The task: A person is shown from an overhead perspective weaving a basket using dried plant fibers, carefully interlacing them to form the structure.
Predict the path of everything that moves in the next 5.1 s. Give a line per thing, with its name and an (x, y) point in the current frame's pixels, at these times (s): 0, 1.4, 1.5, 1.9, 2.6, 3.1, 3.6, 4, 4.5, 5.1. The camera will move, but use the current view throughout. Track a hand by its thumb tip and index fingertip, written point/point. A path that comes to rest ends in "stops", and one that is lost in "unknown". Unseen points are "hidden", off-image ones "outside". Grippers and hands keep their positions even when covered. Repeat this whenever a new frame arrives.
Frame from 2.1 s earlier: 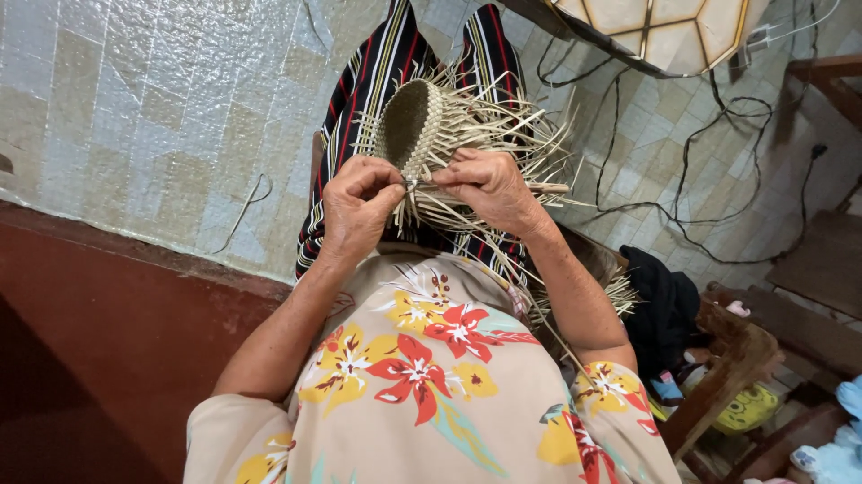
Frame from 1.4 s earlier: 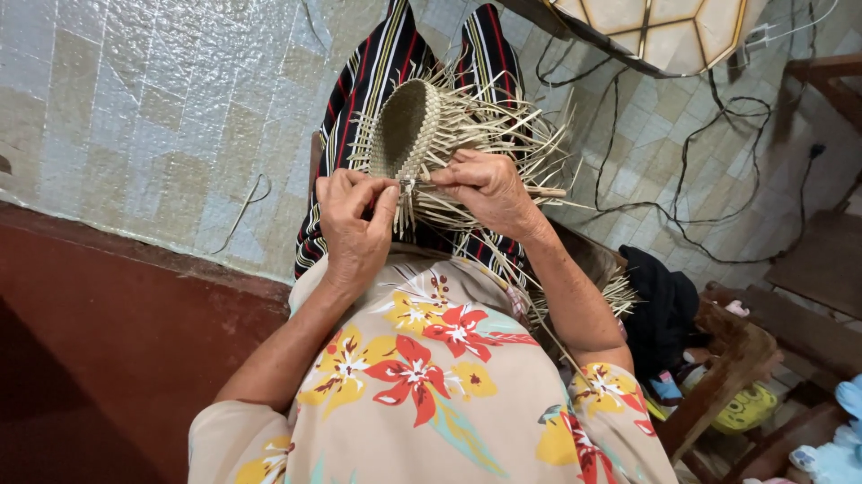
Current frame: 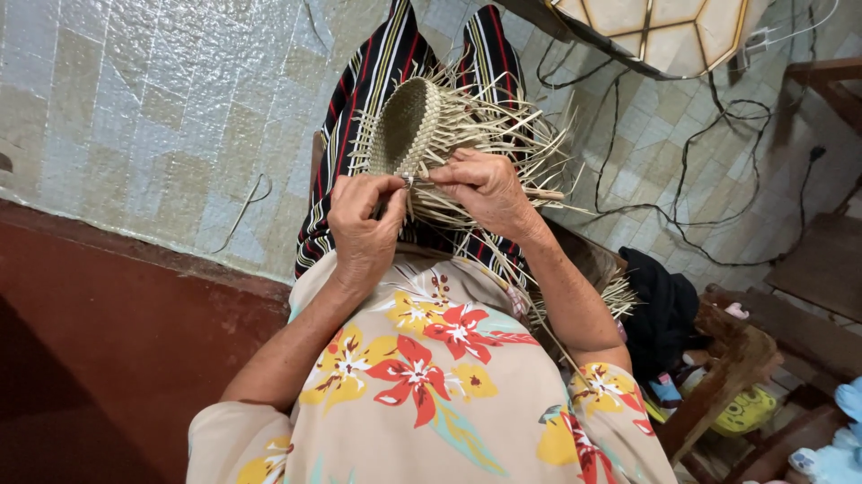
wooden-handled weaving hook tool: (533, 192) (542, 187) (544, 188) (544, 188) (552, 190) (558, 194) (562, 194) (560, 197) (565, 195) (563, 191)
left hand: (405, 188)/(405, 183) (404, 182)/(402, 179) (405, 182)/(403, 179) (418, 196)/(395, 161) (410, 177)/(412, 181) (419, 192)/(406, 179) (411, 173)/(409, 179) (418, 173)/(405, 184) (403, 169)/(402, 184) (405, 174)/(405, 174)
right hand: (435, 182)/(430, 178) (443, 185)/(433, 180) (443, 185)/(432, 178) (443, 183)/(428, 176) (462, 185)/(431, 174) (477, 179)/(429, 169) (478, 179)/(437, 172) (476, 183)/(433, 174) (485, 178)/(438, 169) (508, 194)/(486, 180)

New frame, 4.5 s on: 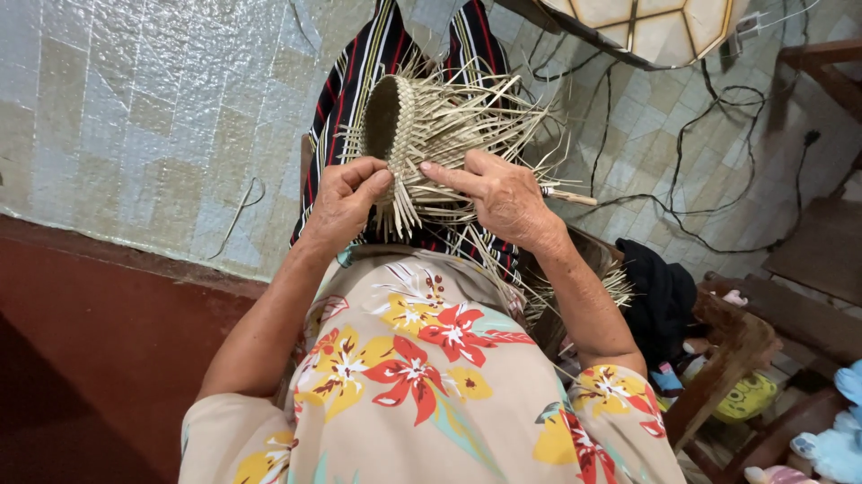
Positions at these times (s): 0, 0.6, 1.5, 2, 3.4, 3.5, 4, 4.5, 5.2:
partly woven straw basket: (427, 144) (430, 143) (425, 149) (417, 149) (415, 147) (415, 148) (416, 148) (412, 147) (406, 147)
wooden-handled weaving hook tool: (554, 192) (551, 188) (547, 181) (543, 191) (528, 175) (524, 176) (526, 170) (520, 176) (509, 183)
left hand: (389, 172)/(390, 186) (393, 176)/(393, 176) (387, 181)/(389, 187) (386, 186)/(388, 185) (384, 185)/(388, 185) (384, 188)/(389, 188) (390, 192)/(394, 190) (386, 202)/(387, 179) (380, 188)/(372, 180)
right hand: (473, 178)/(425, 170) (494, 194)/(471, 181) (448, 186)/(411, 185) (444, 187)/(409, 186) (435, 185)/(411, 186) (433, 186)/(409, 186) (437, 186)/(413, 189) (422, 190)/(410, 189) (415, 195)/(396, 197)

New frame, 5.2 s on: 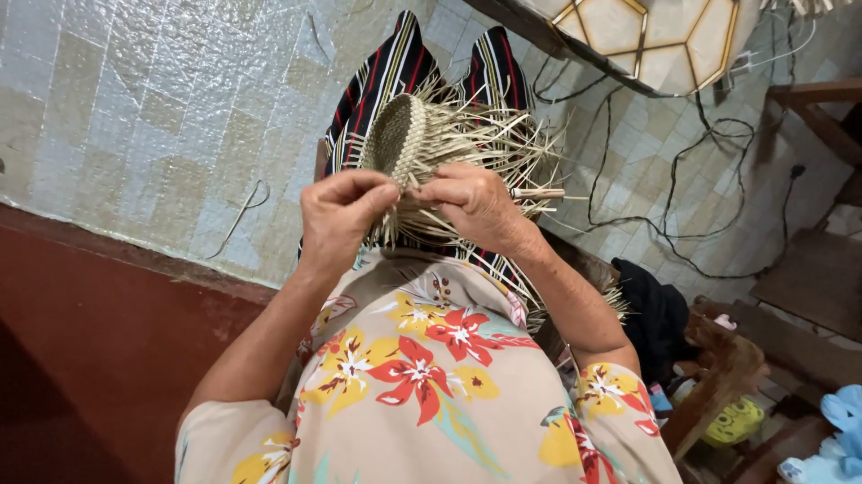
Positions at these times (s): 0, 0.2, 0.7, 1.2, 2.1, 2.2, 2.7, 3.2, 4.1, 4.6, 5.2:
partly woven straw basket: (430, 152) (431, 154) (440, 149) (440, 151) (446, 149) (447, 148) (445, 145) (441, 147) stops
wooden-handled weaving hook tool: (525, 192) (526, 198) (533, 200) (536, 197) (545, 189) (546, 188) (544, 192) (552, 197) (567, 206) stops
left hand: (403, 189)/(396, 181) (411, 189)/(397, 181) (400, 174)/(403, 174) (403, 201)/(399, 196) (418, 188)/(413, 180) (422, 187)/(416, 179) (409, 172)/(412, 176) (400, 171)/(403, 179) (404, 169)/(408, 182) (411, 178)/(408, 190) (408, 184)/(403, 191)
right hand: (433, 199)/(416, 200) (431, 199)/(414, 205) (438, 193)/(427, 190) (437, 194)/(430, 192) (442, 192)/(439, 190) (446, 187)/(439, 188) (447, 186)/(426, 182) (467, 182)/(421, 177) (491, 183)/(444, 172) stops

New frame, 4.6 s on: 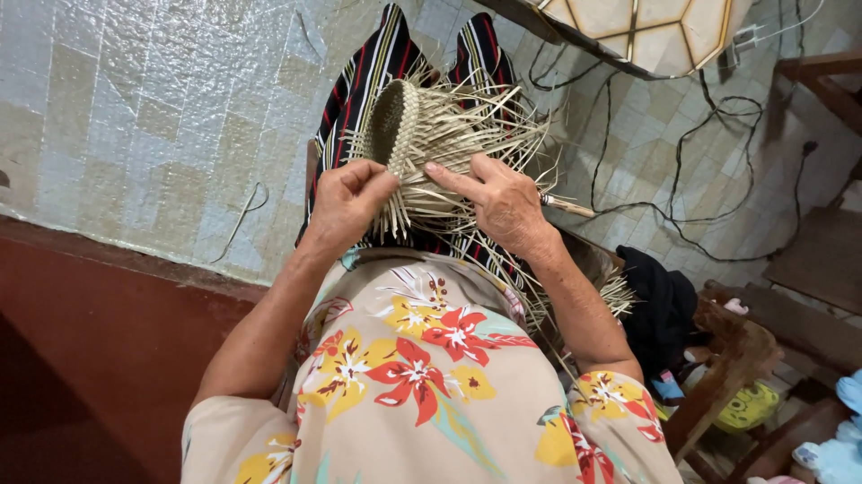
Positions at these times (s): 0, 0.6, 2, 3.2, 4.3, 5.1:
wooden-handled weaving hook tool: (555, 202) (557, 204) (550, 190) (546, 198) (544, 172) (570, 170)
right hand: (476, 182)/(428, 170) (480, 182)/(431, 170) (453, 182)/(416, 175) (437, 185)/(417, 186) (444, 183)/(414, 186) (461, 173)/(444, 171)

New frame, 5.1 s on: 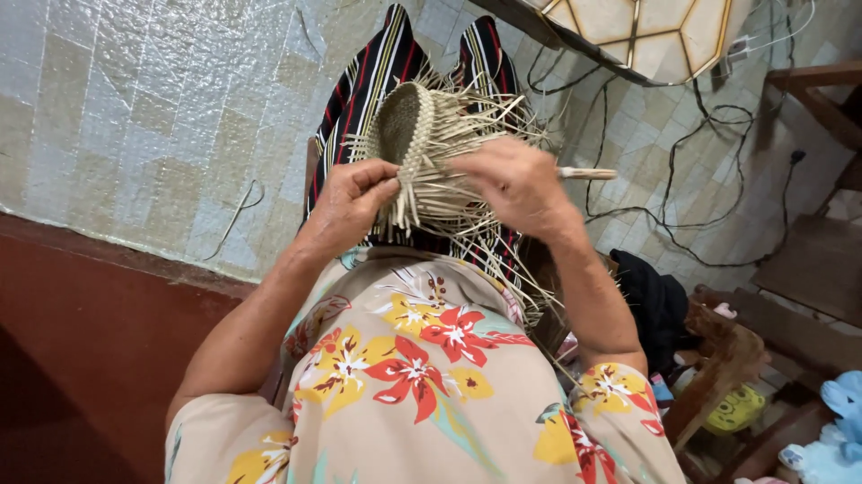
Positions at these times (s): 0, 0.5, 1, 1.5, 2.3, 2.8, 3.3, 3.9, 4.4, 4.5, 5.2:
wooden-handled weaving hook tool: (572, 172) (545, 174) (556, 180) (617, 201) (561, 195) (539, 189) (536, 176) (526, 181) (524, 185) stops
left hand: (400, 184)/(409, 182) (400, 185)/(406, 180) (397, 194)/(403, 186) (402, 182)/(406, 180) (402, 179)/(404, 181) (395, 184)/(395, 186) (398, 192)/(401, 193) (404, 197)/(402, 197) (396, 201)/(399, 179) (395, 196)/(398, 190) (398, 204)/(397, 185)
right hand: (464, 173)/(447, 171) (435, 184)/(445, 181) (470, 170)/(468, 172) (505, 186)/(504, 189) (462, 186)/(426, 183) (443, 186)/(417, 183) (435, 188)/(424, 189) (418, 184)/(410, 185) stops

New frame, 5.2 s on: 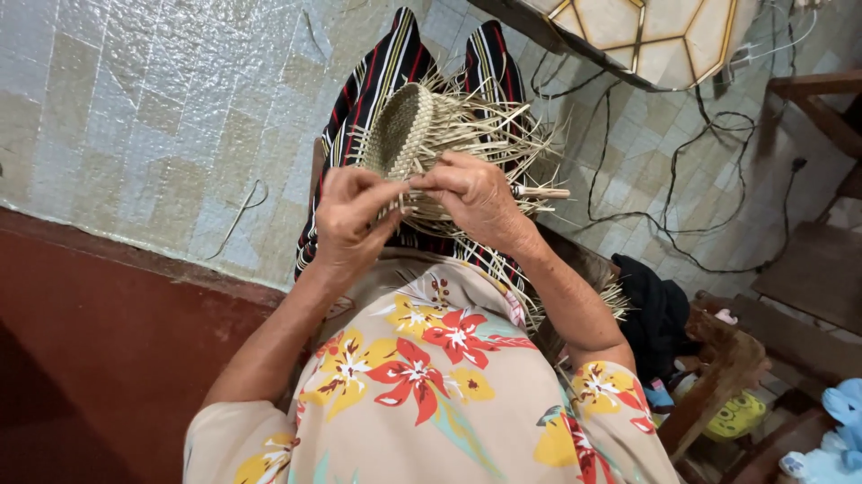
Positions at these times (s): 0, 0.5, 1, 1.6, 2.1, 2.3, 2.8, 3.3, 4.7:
wooden-handled weaving hook tool: (529, 191) (528, 196) (527, 197) (530, 199) (526, 198) (526, 197) (530, 195) (537, 192) (549, 194)
left hand: (405, 203)/(404, 184) (407, 174)/(388, 171) (415, 181)/(394, 176) (404, 179)/(399, 177) (380, 192)/(385, 191) (381, 195)/(383, 195) (389, 196)/(389, 193) (398, 187)/(396, 177) (400, 167)/(406, 179)
right hand: (426, 188)/(420, 186) (424, 189)/(422, 189) (429, 188)/(420, 189) (427, 187)/(421, 183) (424, 187)/(415, 187) (424, 189)/(416, 189) (428, 190)/(418, 191) (438, 186)/(426, 187) (462, 178)/(420, 171)

